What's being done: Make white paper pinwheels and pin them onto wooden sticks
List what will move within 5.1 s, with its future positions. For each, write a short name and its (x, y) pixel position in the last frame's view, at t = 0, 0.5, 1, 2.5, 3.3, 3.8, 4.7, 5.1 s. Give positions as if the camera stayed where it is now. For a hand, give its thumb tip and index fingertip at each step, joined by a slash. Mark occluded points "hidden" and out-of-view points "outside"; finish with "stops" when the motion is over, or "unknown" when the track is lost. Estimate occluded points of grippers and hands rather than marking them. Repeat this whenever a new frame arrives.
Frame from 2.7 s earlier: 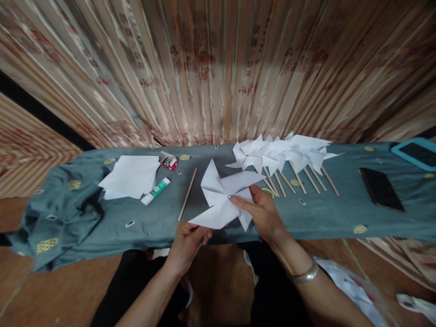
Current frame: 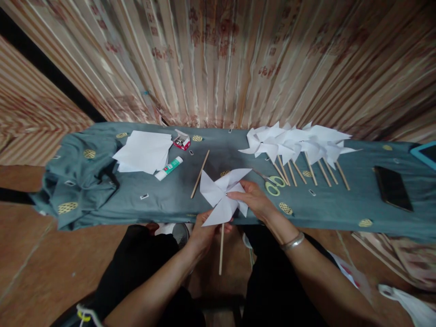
white paper pinwheel: (225, 194) (223, 197) (223, 199) (224, 204) stops
right hand: (227, 195)/(226, 188) (224, 196)/(227, 185) (226, 199)/(231, 181) (228, 199)/(227, 203) (228, 200)/(226, 203) (228, 201)/(226, 205) stops

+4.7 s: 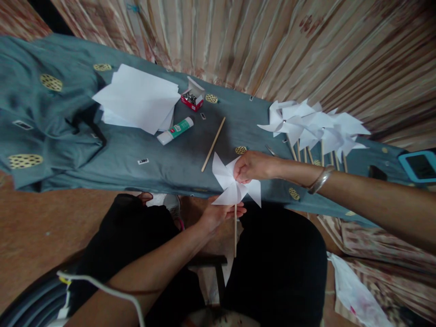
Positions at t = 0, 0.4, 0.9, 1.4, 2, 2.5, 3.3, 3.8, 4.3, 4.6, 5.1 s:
right hand: (240, 181)/(237, 184) (240, 180)/(237, 184) (237, 183)/(239, 180) (237, 182)/(240, 180) (238, 182)/(241, 181) (238, 180)/(241, 181) (239, 182)/(240, 180) (239, 179)/(239, 153) (239, 178)/(239, 161) stops

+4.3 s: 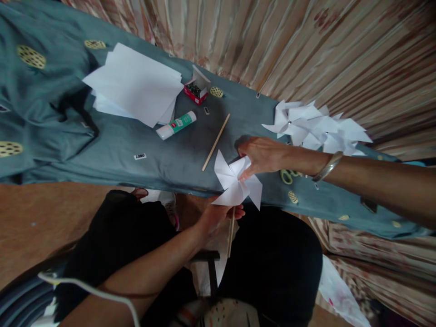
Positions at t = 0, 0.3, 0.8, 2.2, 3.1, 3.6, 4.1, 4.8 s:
white paper pinwheel: (238, 180) (238, 179) (238, 179) (237, 179) (238, 179) (244, 176) (251, 126) (279, 108)
wooden stick: (233, 222) (234, 221) (234, 221) (233, 219) (233, 219) (236, 218) (249, 173) (264, 166)
left hand: (240, 197)/(241, 200) (240, 197)/(241, 200) (243, 196)/(241, 202) (242, 196)/(242, 204) (243, 197)/(242, 206) (248, 199)/(243, 202) (263, 155)/(253, 158) (275, 158)/(265, 154)
right hand: (240, 179)/(241, 161) (239, 179)/(242, 162) (236, 178)/(242, 160) (236, 178)/(243, 161) (236, 178)/(241, 164) (250, 169)/(246, 149) (269, 161)/(264, 162) (264, 174)/(250, 184)

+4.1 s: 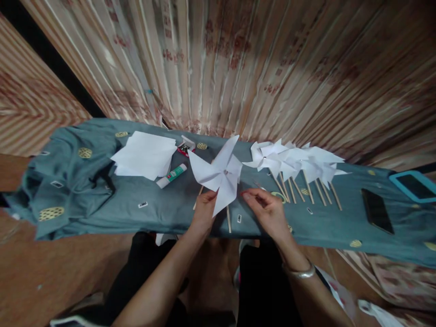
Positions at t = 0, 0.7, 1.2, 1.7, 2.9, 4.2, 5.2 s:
white paper pinwheel: (222, 173) (241, 157) (248, 166) (240, 163) stops
wooden stick: (228, 209) (240, 200) (242, 206) (238, 198) stops
left hand: (234, 193)/(230, 196) (246, 193)/(242, 190) (249, 199)/(245, 196) (241, 193)/(241, 190) (248, 196)/(243, 196) (241, 193)/(243, 191) (248, 193)/(247, 198)
right hand: (243, 196)/(242, 197) (238, 208)/(234, 218) (269, 172)/(264, 168) (257, 172)/(253, 179) (268, 169)/(264, 171) (264, 173)/(260, 174) (252, 185)/(244, 193)

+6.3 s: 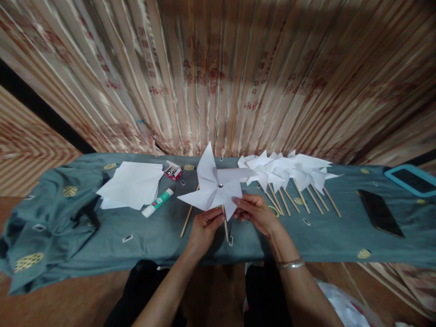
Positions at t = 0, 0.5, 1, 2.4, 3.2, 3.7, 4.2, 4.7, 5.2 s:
white paper pinwheel: (219, 185) (220, 185) (223, 186) (211, 181) (243, 170) (242, 172) (240, 173) stops
wooden stick: (225, 218) (225, 224) (226, 226) (228, 221) (255, 192) (257, 192) (254, 192) (254, 192) (251, 195)
green-handled scissors: (272, 210) (272, 210) (272, 210) (272, 210) (272, 210) (272, 210) (240, 215) (223, 218) (242, 223)
left hand: (229, 216)/(233, 214) (227, 216)/(231, 219) (230, 220)/(229, 224) (228, 212)/(231, 212) (234, 209)/(232, 204) (231, 210)/(230, 205) (217, 213)/(216, 206) (207, 221)/(208, 213) (194, 220)/(196, 211)
right hand: (234, 199)/(234, 206) (226, 212)/(225, 223) (264, 184)/(264, 178) (228, 226)/(227, 225) (254, 197)/(258, 207) (259, 198)/(260, 202) (252, 205)/(249, 200) (228, 214)/(226, 212) (249, 199)/(252, 199)

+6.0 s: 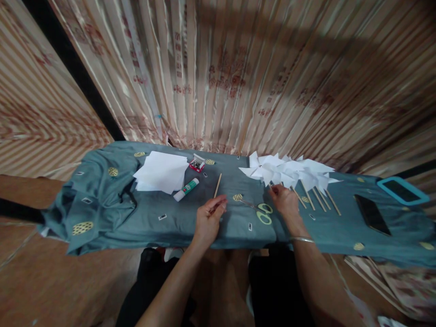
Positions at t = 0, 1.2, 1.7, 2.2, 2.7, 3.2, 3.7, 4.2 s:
wooden stick: (272, 185) (272, 194) stops
white square paper sheet: (161, 172) (161, 172) (162, 173) (167, 160) (241, 183) (228, 206) (231, 204) (229, 209)
left hand: (227, 204)/(227, 197) (229, 216)/(224, 201) unknown
right hand: (271, 191)/(271, 190) (183, 188)/(182, 175) (167, 195)/(169, 183) (182, 167)/(183, 174) (255, 198)/(247, 188) (238, 231)/(227, 219) (246, 220)/(238, 220) (238, 207)/(235, 196)

